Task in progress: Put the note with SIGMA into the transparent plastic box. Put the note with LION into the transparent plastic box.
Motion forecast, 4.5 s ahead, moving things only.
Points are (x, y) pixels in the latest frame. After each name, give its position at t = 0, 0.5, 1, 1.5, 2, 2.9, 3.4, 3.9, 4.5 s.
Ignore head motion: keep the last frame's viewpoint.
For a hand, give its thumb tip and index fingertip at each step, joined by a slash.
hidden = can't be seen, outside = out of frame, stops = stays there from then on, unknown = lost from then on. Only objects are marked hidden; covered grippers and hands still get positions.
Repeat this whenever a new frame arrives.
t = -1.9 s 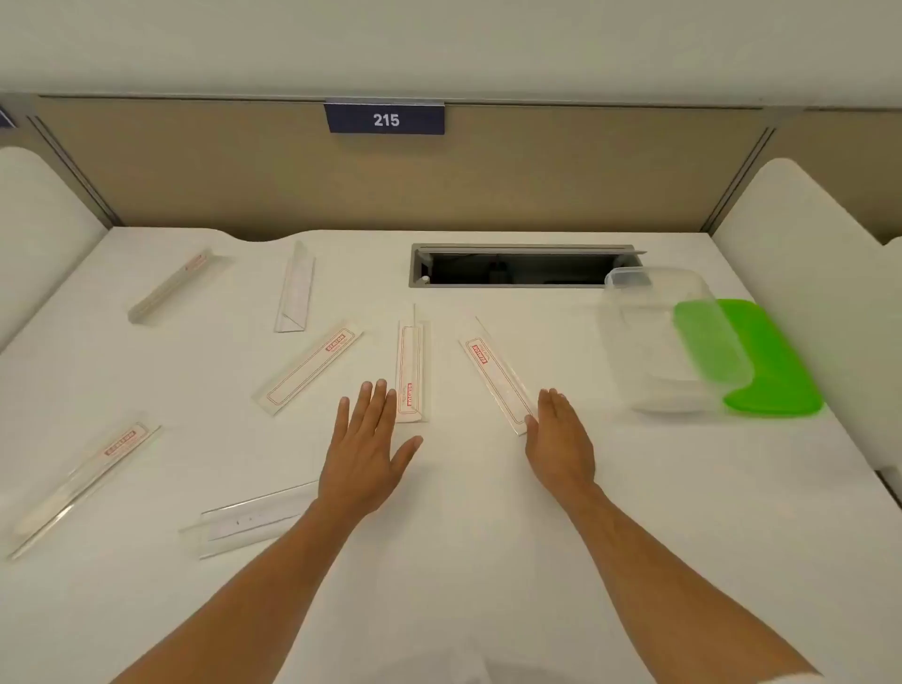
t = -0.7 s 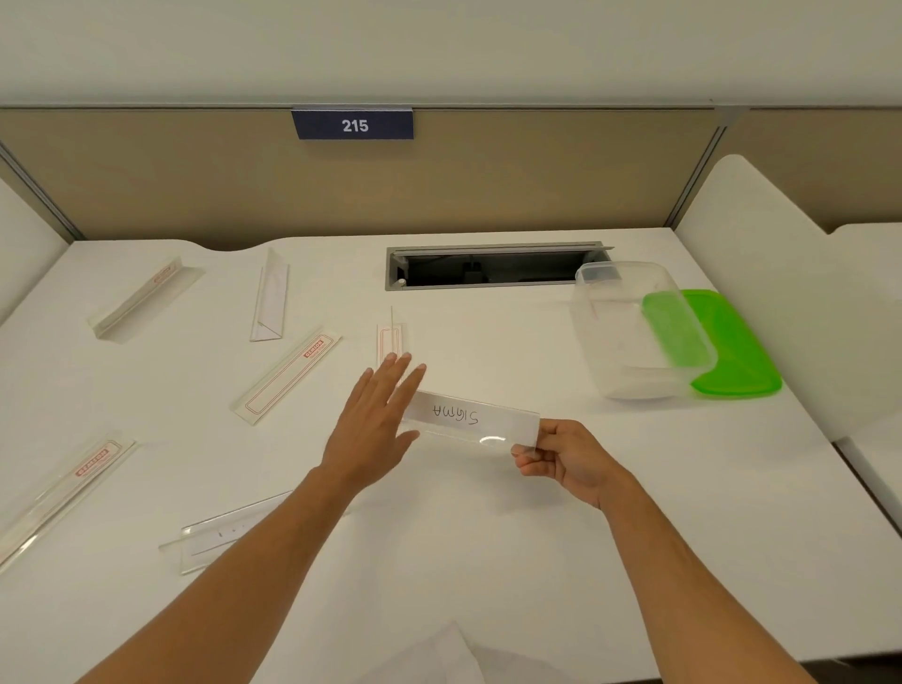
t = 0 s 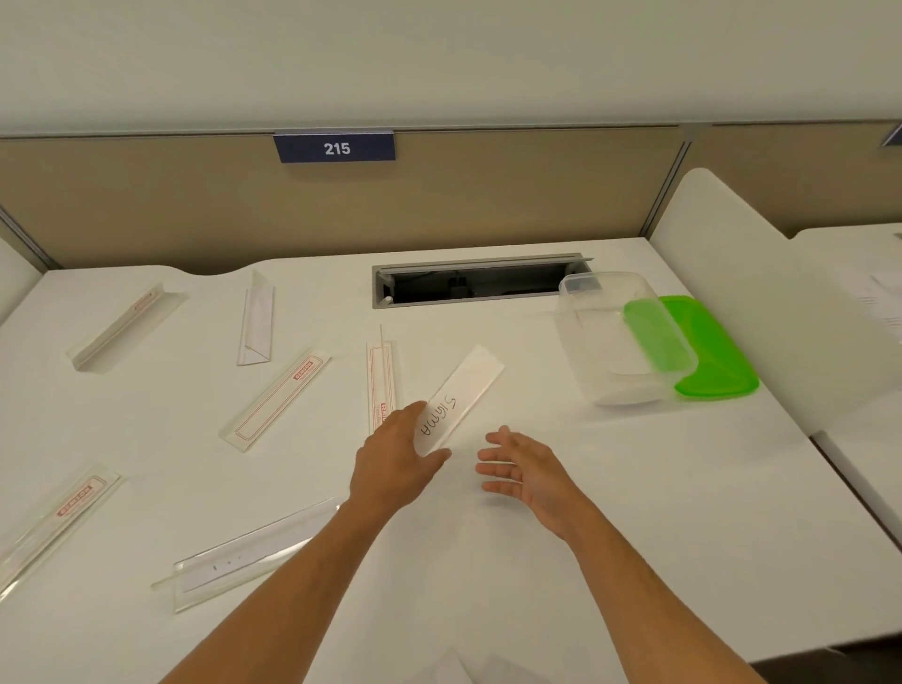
clear name holder with SIGMA note: (457, 401) (453, 405) (497, 395) (598, 342) (633, 311) (589, 337) stops
left hand: (449, 448)/(423, 402) (475, 438)/(441, 423) (497, 409)/(483, 412) (561, 383)/(554, 385) (612, 351)/(581, 346) (605, 361)/(580, 348) (605, 353)/(580, 346) (504, 370)/(497, 364) (408, 422)/(375, 406)
right hand: (497, 430)/(484, 441) (435, 471)/(461, 433) (495, 446)/(519, 411) (607, 380)/(619, 357) (644, 339)/(651, 327) (606, 357)/(613, 349) (599, 360)/(611, 346) (561, 337)/(570, 311) (499, 432)/(511, 401)

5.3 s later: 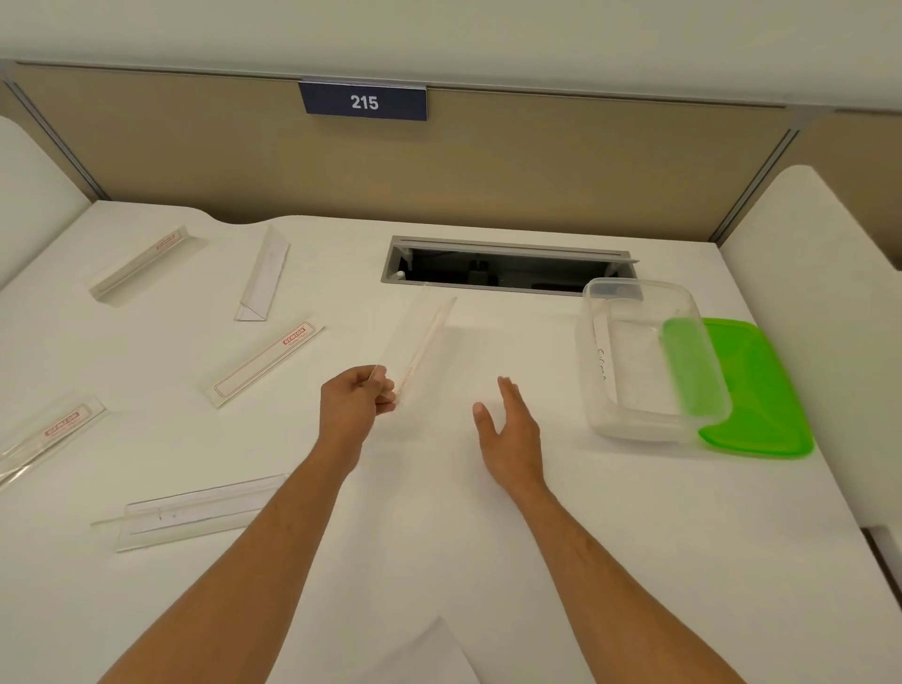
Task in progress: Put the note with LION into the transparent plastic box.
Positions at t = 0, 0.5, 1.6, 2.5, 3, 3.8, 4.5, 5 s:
clear name holder with LION note: (423, 353) (481, 358) (600, 357) (645, 369) (689, 322) (646, 355) (639, 361) (637, 363)
left hand: (380, 373)/(387, 376) (414, 364)/(434, 365) (560, 330)/(550, 330) (622, 320)/(607, 317) (609, 347)/(582, 320) (607, 367)/(597, 331) (608, 366)/(590, 333) (531, 364)/(514, 351)
right hand: (480, 405)/(504, 378) (559, 326)/(560, 311) (702, 331)/(701, 342) (686, 415)/(677, 366) (690, 357)/(712, 339) (650, 382)/(666, 379) (651, 387)/(664, 381) (596, 335)/(613, 317)

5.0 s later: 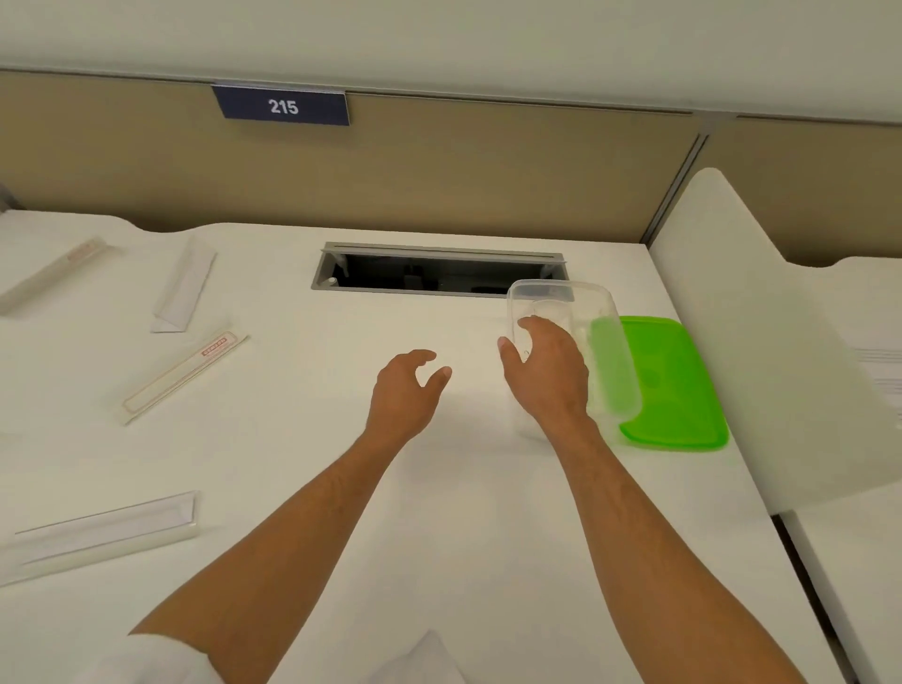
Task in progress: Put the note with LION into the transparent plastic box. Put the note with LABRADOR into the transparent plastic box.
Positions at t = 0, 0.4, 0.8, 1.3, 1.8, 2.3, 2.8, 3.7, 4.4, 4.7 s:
clear name holder with LABRADOR note: (99, 537) (99, 537) (99, 537) (150, 519) (181, 491) (261, 451) (319, 422) (353, 434) (375, 452) (425, 426)
left hand: (446, 367)/(432, 354) (316, 425)/(301, 402) (200, 478)/(188, 454) (157, 523)/(149, 524) (191, 491)/(200, 471) (252, 457)/(274, 420) (268, 462)/(276, 399) (286, 441)/(312, 427) (328, 440)/(345, 440) (377, 394)/(377, 344)
right hand: (505, 335)/(525, 317) (355, 397)/(387, 360) (272, 450)/(307, 407) (259, 476)/(298, 429) (212, 480)/(251, 436) (254, 445)/(265, 433) (333, 421)/(334, 423) (397, 409)/(396, 396) (400, 495)/(404, 437) (449, 474)/(462, 419)

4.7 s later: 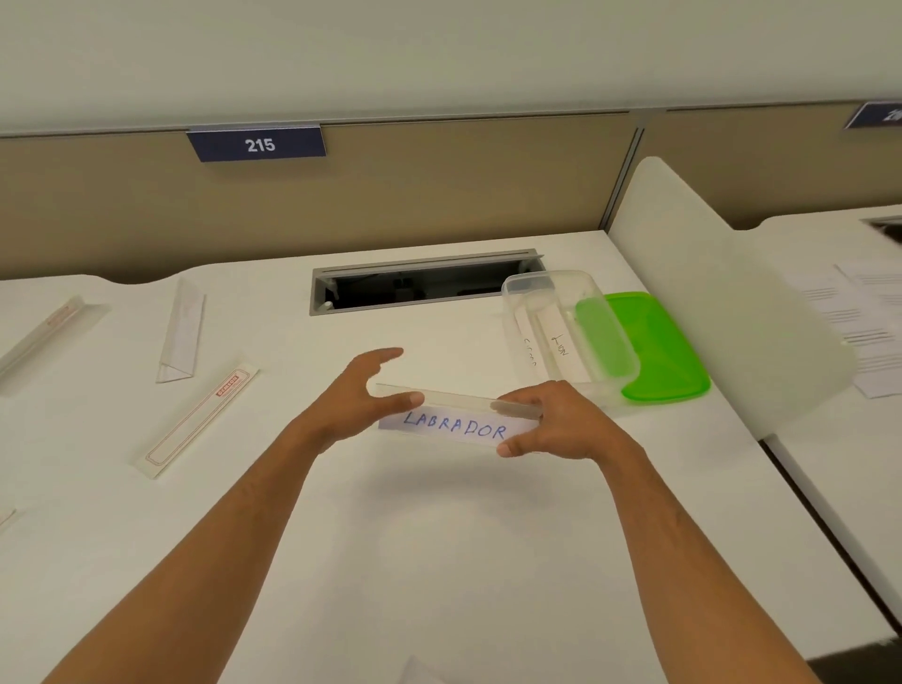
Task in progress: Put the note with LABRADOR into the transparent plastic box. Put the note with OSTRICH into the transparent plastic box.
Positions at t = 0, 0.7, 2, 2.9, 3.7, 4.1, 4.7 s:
clear name holder with LABRADOR note: (455, 420) (573, 323) (566, 344) stops
clear name holder with OSTRICH note: (197, 417) (197, 417) (197, 417) (197, 417) (200, 412) (202, 411) (295, 400)
left hand: (421, 394)/(406, 351) (512, 362)/(484, 346) (531, 354)/(512, 346) (287, 443)/(284, 431) (150, 435)/(153, 426) (151, 430)/(161, 424) (229, 404)/(237, 404)
right hand: (499, 453)/(495, 404) (582, 355)/(603, 344) (578, 343)/(595, 342) (349, 420)/(372, 380) (318, 445)/(347, 407) (321, 444)/(347, 406) (347, 411)/(361, 355)

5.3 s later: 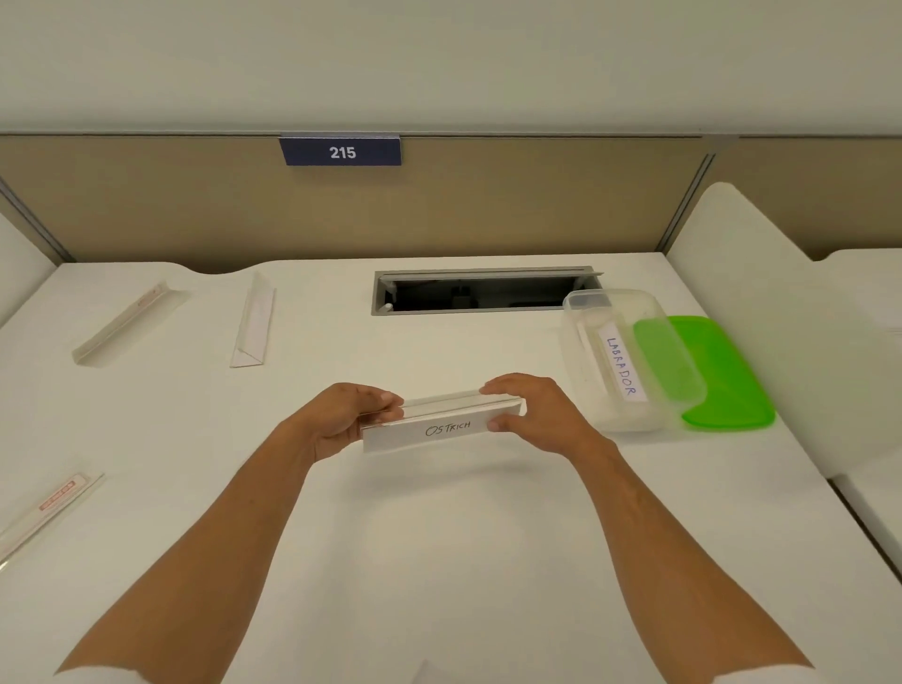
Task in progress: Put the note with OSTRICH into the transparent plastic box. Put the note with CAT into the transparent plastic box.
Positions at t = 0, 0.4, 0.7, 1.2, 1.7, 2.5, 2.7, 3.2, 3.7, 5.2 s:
clear name holder with OSTRICH note: (443, 422) (478, 408) (519, 387) (612, 332) (629, 336) (593, 360) stops
clear name holder with CAT note: (44, 512) (44, 512) (44, 512) (44, 512) (44, 512) (44, 512) (44, 512) (44, 512) (44, 512) outside
left hand: (389, 400)/(399, 406) (421, 358)/(436, 384) (441, 337)/(458, 359) (529, 351)/(522, 349) (603, 370)/(575, 358) (597, 379)/(574, 364) (597, 379)/(574, 366) (556, 371)/(541, 370) (379, 440)/(363, 427) (44, 510)/(14, 484)
right hand: (488, 424)/(482, 392) (525, 413)/(522, 385) (571, 398)/(570, 373) (650, 358)/(661, 348) (657, 355)/(668, 358) (609, 386)/(629, 374) (604, 394)/(625, 374) (595, 338)/(608, 337) (440, 398)/(454, 375) (234, 490)/(263, 441)

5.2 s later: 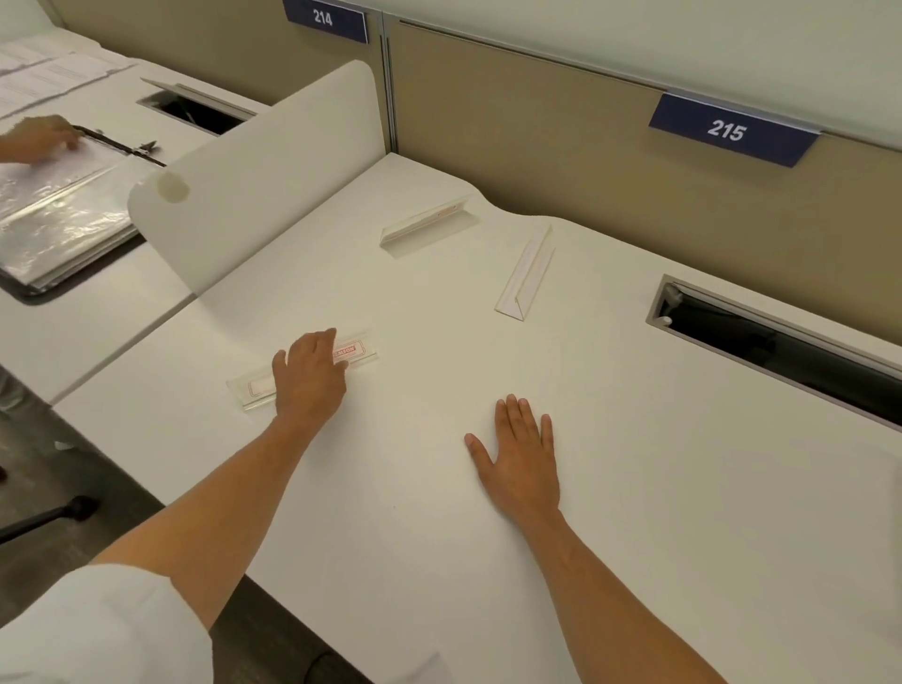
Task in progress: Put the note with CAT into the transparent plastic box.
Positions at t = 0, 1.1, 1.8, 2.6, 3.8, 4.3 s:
clear name holder with CAT note: (304, 372) (454, 415) (594, 513) (777, 537) outside outside
left hand: (338, 364)/(327, 332) (470, 389)/(487, 376) (593, 446)/(611, 451) (646, 487)/(653, 454) (879, 524)/(872, 505) outside
right hand: (474, 436)/(505, 400) (519, 424)/(545, 377) (637, 484)/(639, 445) (794, 528)/(789, 514) outside outside

